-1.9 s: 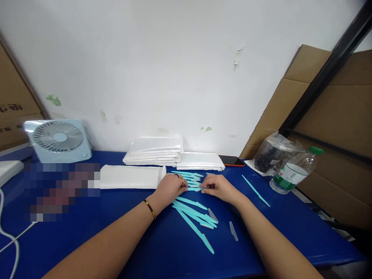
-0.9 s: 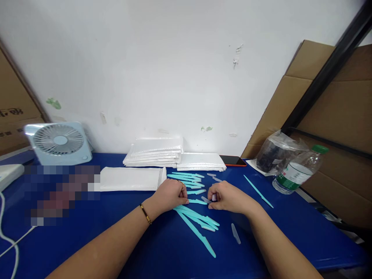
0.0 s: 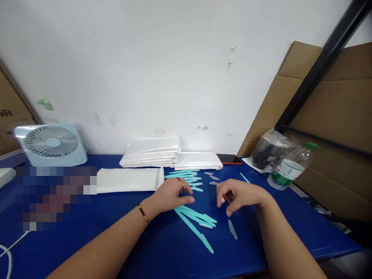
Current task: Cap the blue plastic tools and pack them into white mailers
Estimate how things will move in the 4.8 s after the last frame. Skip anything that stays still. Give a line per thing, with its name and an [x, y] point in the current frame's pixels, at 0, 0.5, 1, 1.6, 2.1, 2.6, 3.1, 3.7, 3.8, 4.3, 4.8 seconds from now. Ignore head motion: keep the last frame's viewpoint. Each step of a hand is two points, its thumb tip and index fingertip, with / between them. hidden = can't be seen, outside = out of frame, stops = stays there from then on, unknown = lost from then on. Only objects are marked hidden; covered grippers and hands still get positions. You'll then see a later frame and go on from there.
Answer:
blue plastic tool: [195, 230] [195, 230] [195, 230] [195, 230] [195, 230] [195, 230] [195, 230] [195, 230] [195, 230] [195, 230] [198, 221]
blue plastic tool: hidden [192, 209] [192, 209] [192, 209] [192, 209] [192, 209] [192, 209] [187, 180] [187, 180] [191, 182] hidden
blue plastic tool: hidden [191, 200] [191, 200] [191, 200] [194, 203] [187, 183] hidden hidden hidden hidden hidden
clear plastic cap: [232, 229] [213, 194] hidden hidden hidden hidden hidden hidden hidden hidden hidden
left hand: [194, 202]/[192, 195] [189, 199]/[185, 199] [186, 190]/[183, 190] [187, 190]/[185, 190] [188, 202]/[187, 203] [181, 183]/[181, 186] [184, 185]/[185, 183] [184, 182]/[185, 184] [183, 181]/[184, 183] [185, 182]/[186, 184] [196, 220]/[194, 218]
right hand: [225, 217]/[216, 207] [214, 201]/[212, 195] [211, 185]/[210, 186] [201, 189]/[198, 189] [215, 185]/[214, 185] [209, 183]/[206, 184] [213, 171]/[209, 172] [211, 174]/[209, 175] [212, 170]/[208, 171] [202, 178]/[197, 177] [212, 177]/[209, 177]

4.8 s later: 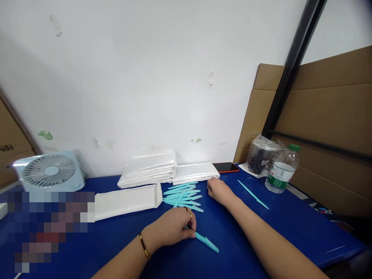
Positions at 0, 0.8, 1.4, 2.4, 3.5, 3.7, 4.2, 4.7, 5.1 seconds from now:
white bubble mailer: [127, 201] [127, 201] [127, 201] [127, 201] [127, 201] [127, 201] [127, 201] [134, 203] [166, 200]
bunch of blue plastic tools: [184, 196] [184, 196] [187, 196] [198, 198] [196, 219] [201, 222] [206, 258] [206, 213] [205, 200]
blue plastic tool: [199, 237] [189, 194] [188, 197] hidden hidden hidden hidden hidden hidden
left hand: [197, 237]/[195, 235] [188, 195]/[187, 204] [186, 203]/[183, 196] [190, 203]/[190, 196] [203, 213]/[204, 210] [194, 222]/[193, 215] [193, 226]/[195, 221] [127, 219]/[142, 191] [159, 215]/[169, 196]
right hand: [211, 188]/[208, 189] [207, 180]/[207, 182] [200, 194]/[202, 197] [200, 206]/[196, 194] [214, 240]/[212, 225] [210, 219]/[204, 213] [193, 262]/[203, 258] [208, 221]/[214, 219] [217, 197]/[215, 195]

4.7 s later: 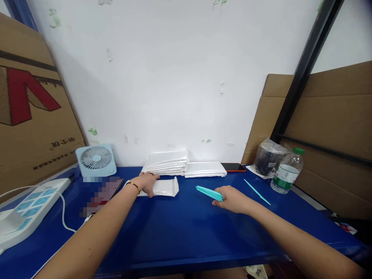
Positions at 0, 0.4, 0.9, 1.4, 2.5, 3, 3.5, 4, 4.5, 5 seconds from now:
white bubble mailer: [155, 188] [181, 185] [203, 179] [194, 182] [154, 143] [174, 150] stops
white bubble mailer: [205, 167] [205, 167] [205, 167] [205, 167] [205, 167] [213, 161] [218, 157] [188, 195] [172, 192] [186, 171]
bunch of blue plastic tools: [213, 195] [212, 187] [210, 172] hidden hidden hidden hidden hidden hidden hidden
left hand: [150, 198]/[160, 179] [176, 196]/[183, 183] [203, 193]/[202, 174] [197, 184]/[197, 171] unknown
right hand: [214, 204]/[219, 204] [222, 187]/[221, 186] [216, 171]/[202, 164] [204, 159]/[202, 160] [180, 144]/[182, 147] unknown

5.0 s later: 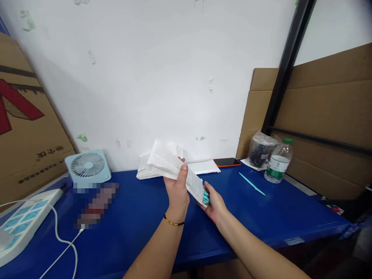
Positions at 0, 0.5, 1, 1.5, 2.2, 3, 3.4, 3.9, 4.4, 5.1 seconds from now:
white bubble mailer: [176, 170] [157, 173] [157, 167] [137, 170] [157, 191] [151, 184] stops
bunch of blue plastic tools: [205, 198] [202, 184] [199, 191] [196, 195] [202, 194] stops
left hand: [185, 166]/[178, 157] [158, 165]/[152, 160] [166, 166]/[160, 157] [126, 164]/[135, 154] [179, 201]/[177, 180] [192, 181]/[194, 179] [190, 182]/[191, 178] [192, 185]/[189, 187] stops
right hand: [203, 182]/[200, 186] [210, 173]/[211, 180] [208, 175]/[211, 184] [205, 178]/[207, 185] [212, 189]/[208, 188] [206, 182]/[205, 177] [209, 182]/[210, 180] [212, 185]/[213, 183] [205, 189]/[207, 189] [210, 185]/[212, 184]

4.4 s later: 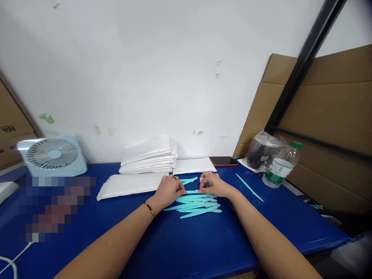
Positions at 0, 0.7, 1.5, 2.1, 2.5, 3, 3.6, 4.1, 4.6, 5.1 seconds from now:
left hand: [186, 191]/[183, 193] [185, 189]/[182, 191] [185, 193]/[182, 193] [188, 196]/[186, 195] [185, 191]/[183, 182] [188, 193]/[188, 181] [191, 206]/[187, 201] [189, 195]/[187, 191] [193, 207]/[189, 203] [182, 187]/[180, 186]
right hand: [199, 193]/[201, 191] [204, 188]/[207, 187] [204, 191]/[206, 190] [207, 195]/[208, 192] [209, 182]/[212, 182] [209, 194]/[209, 194] [199, 202]/[201, 201] [210, 194]/[212, 193] [210, 202]/[210, 200] [209, 187]/[210, 186]

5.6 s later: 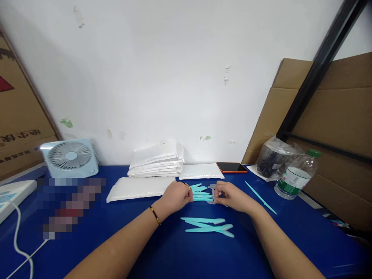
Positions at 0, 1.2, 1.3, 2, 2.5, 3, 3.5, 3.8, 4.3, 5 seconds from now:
bunch of blue plastic tools: [200, 193] [200, 193] [200, 193] [200, 193] [200, 193] [198, 194] [197, 195] [194, 197] [191, 195] [188, 198]
blue plastic tool: [209, 229] [214, 223] [207, 214] hidden hidden hidden hidden hidden hidden hidden
blue plastic tool: [211, 228] [211, 228] [211, 228] [211, 228] [203, 205] hidden hidden hidden hidden hidden
left hand: [192, 198]/[190, 202] [205, 229]/[201, 224] [202, 217]/[199, 216] [191, 196]/[190, 191] [198, 206]/[195, 207] [188, 188]/[189, 194] [187, 192]/[185, 200] [186, 191]/[185, 197] stops
right hand: [214, 200]/[216, 200] [221, 211]/[221, 208] [221, 214]/[221, 212] [218, 189]/[218, 188] [216, 209]/[217, 210] [213, 207]/[212, 203] [213, 202]/[212, 204] [211, 202]/[208, 201] [207, 202]/[204, 203] [206, 204]/[204, 208]

